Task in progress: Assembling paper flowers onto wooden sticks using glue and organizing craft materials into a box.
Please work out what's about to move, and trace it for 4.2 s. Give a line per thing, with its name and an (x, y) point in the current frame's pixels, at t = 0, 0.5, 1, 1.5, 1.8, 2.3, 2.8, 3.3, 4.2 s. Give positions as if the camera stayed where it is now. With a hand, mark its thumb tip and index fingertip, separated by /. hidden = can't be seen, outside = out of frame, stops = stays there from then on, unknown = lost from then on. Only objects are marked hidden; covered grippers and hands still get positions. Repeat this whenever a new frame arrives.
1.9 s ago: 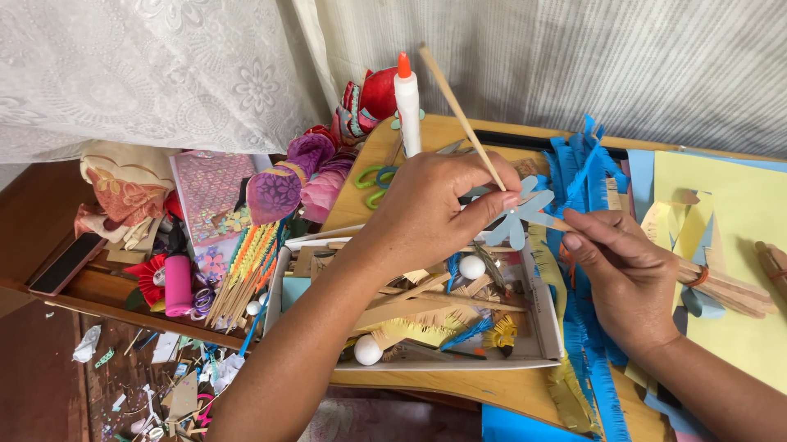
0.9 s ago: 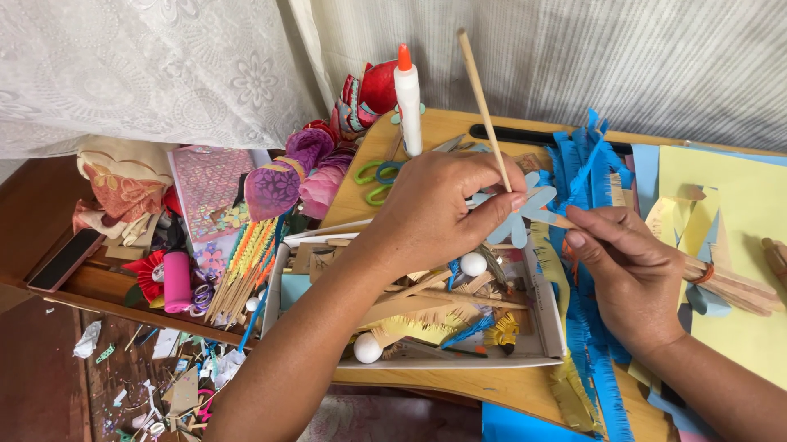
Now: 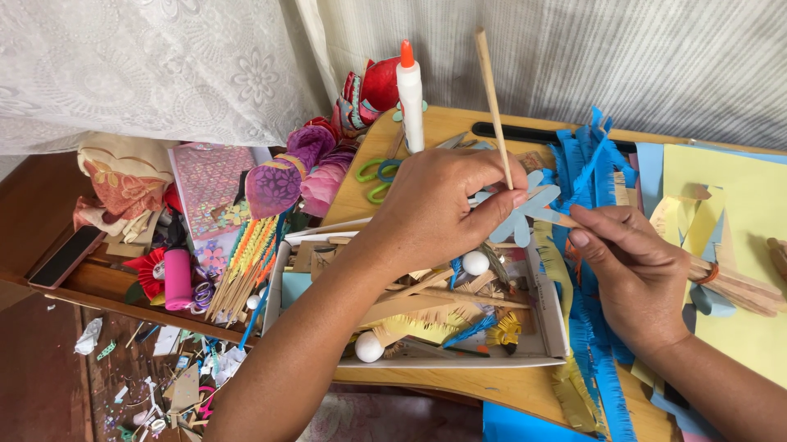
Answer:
thin wooden skewer: (496, 110) (497, 110) (499, 110) (505, 45) (480, 144) (455, 245) (461, 232) (433, 193) (271, 101)
blue paper flower on a stick: (524, 207) (524, 209) (525, 209) (536, 191) (570, 163) (593, 98) (555, 86) (584, 95) (502, 146)
left hand: (522, 191)/(517, 197) (522, 191)/(517, 198) (524, 190)/(517, 201) (519, 159)/(483, 184) (488, 187)/(486, 201) (521, 179)/(532, 196) (525, 194)/(528, 188) (469, 143)/(485, 120) (373, 78)/(398, 78)
right hand: (575, 238)/(580, 210) (575, 239)/(580, 211) (575, 238)/(580, 210) (599, 219)/(598, 197) (608, 206)/(616, 192) (585, 173)/(595, 150) (543, 158)/(548, 152) (552, 164)/(561, 160) (495, 216)/(505, 206)

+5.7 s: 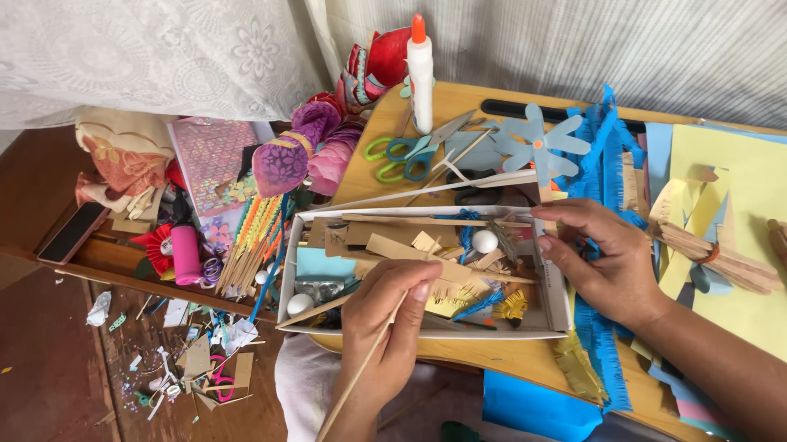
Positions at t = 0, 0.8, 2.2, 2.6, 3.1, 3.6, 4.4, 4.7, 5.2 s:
thin wooden skewer: (363, 366) (342, 347) (394, 308) (405, 291) (410, 286) (379, 341) (429, 319) (430, 324) (432, 316)
blue paper flower on a stick: (540, 151) (560, 144) (533, 164) stops
yellow fringed paper strip: (450, 297) (450, 297) (448, 276) (456, 270) (455, 283) (434, 275) (449, 273) (457, 278) (455, 261)
flat tan cardboard strip: (416, 257) (416, 257) (439, 247) (455, 245) (451, 245) (420, 241) (429, 253) (431, 244) (435, 226)
left hand: (422, 287)/(438, 270) (366, 291)/(367, 275) (408, 284)/(407, 260) (411, 258)/(417, 245) (402, 258)/(426, 238) (397, 250)/(395, 217) (386, 296)/(391, 314) (403, 305)/(401, 313) (407, 297)/(409, 305)
right hand: (543, 241)/(537, 215) (560, 242)/(554, 213) (526, 330)/(510, 224) (527, 329)/(510, 225) (523, 329)/(506, 226) stops

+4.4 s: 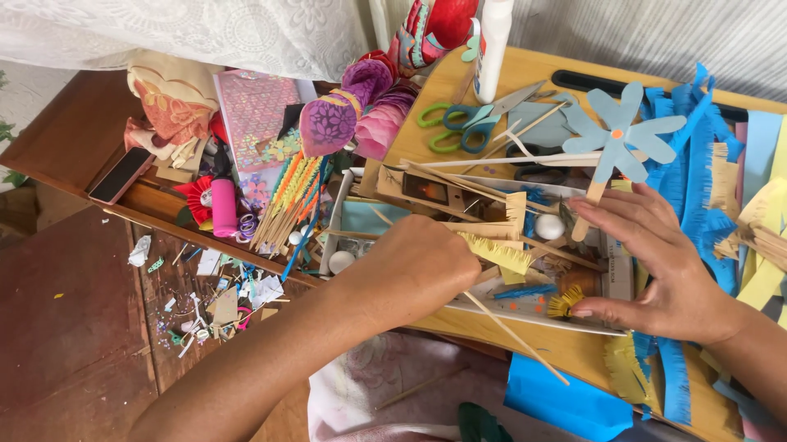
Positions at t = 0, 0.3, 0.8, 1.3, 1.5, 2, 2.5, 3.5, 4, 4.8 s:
thin wooden skewer: (472, 298) (472, 303) (475, 296) (461, 277) (458, 276) (464, 262) (458, 248) (478, 249) (485, 257) (581, 123)
blue paper flower on a stick: (614, 142) (614, 142) (617, 141) (614, 141) (615, 141) (617, 140) (620, 139) (621, 139) (621, 137) (758, 88)
white cardboard craft box: (477, 249) (477, 249) (477, 249) (481, 240) (482, 239) (486, 234) stops
yellow fringed paper strip: (496, 253) (503, 260) (504, 243) (488, 216) (489, 214) (495, 208) (488, 191) (496, 188) (519, 221) (505, 226)
brown cardboard packaging scraps: (424, 190) (424, 190) (424, 190) (437, 167) (436, 162) (443, 148) (445, 141) (467, 130) (467, 135) (450, 119)
flat tan cardboard strip: (480, 230) (485, 219) (495, 200) (506, 177) (512, 166) (541, 161) stops
left hand: (428, 269)/(433, 288) (445, 281)/(443, 288) (450, 273)/(452, 281) (456, 252)/(460, 258) (441, 249)/(442, 266) (459, 235)/(463, 246) (441, 214)/(442, 238) (462, 223)/(458, 241) (477, 249)/(490, 254) (552, 113)/(549, 139)
right hand: (575, 318)/(577, 207) (575, 317)/(579, 208) (575, 316)/(580, 205) (575, 315)/(582, 207) (575, 314)/(579, 205) (572, 313)/(579, 204) (574, 312)/(582, 201) (572, 313)/(580, 201) (572, 311)/(580, 199) (668, 212)/(688, 163)

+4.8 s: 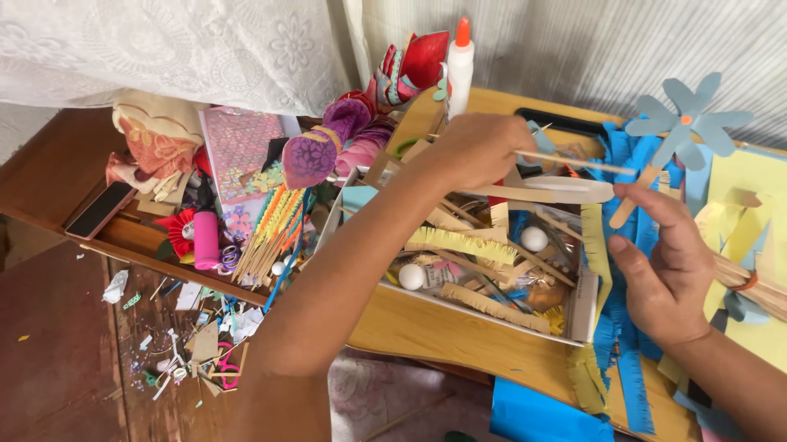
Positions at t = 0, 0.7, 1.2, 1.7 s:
thin wooden skewer: (541, 156) (494, 164) (482, 183) (440, 225)
blue paper flower on a stick: (680, 128) (667, 131) (634, 141) (626, 150)
brown cardboard packaging scraps: (424, 153) (454, 195) (427, 187) (424, 196)
flat tan cardboard strip: (510, 193) (510, 193) (484, 202) (479, 203)
left hand: (515, 148)/(514, 170) (457, 157)/(490, 162) (441, 201)/(454, 200) (419, 231)/(439, 232)
right hand: (619, 235)/(631, 192) (610, 232)/(615, 191) (603, 239)/(596, 206) (607, 229)/(601, 216)

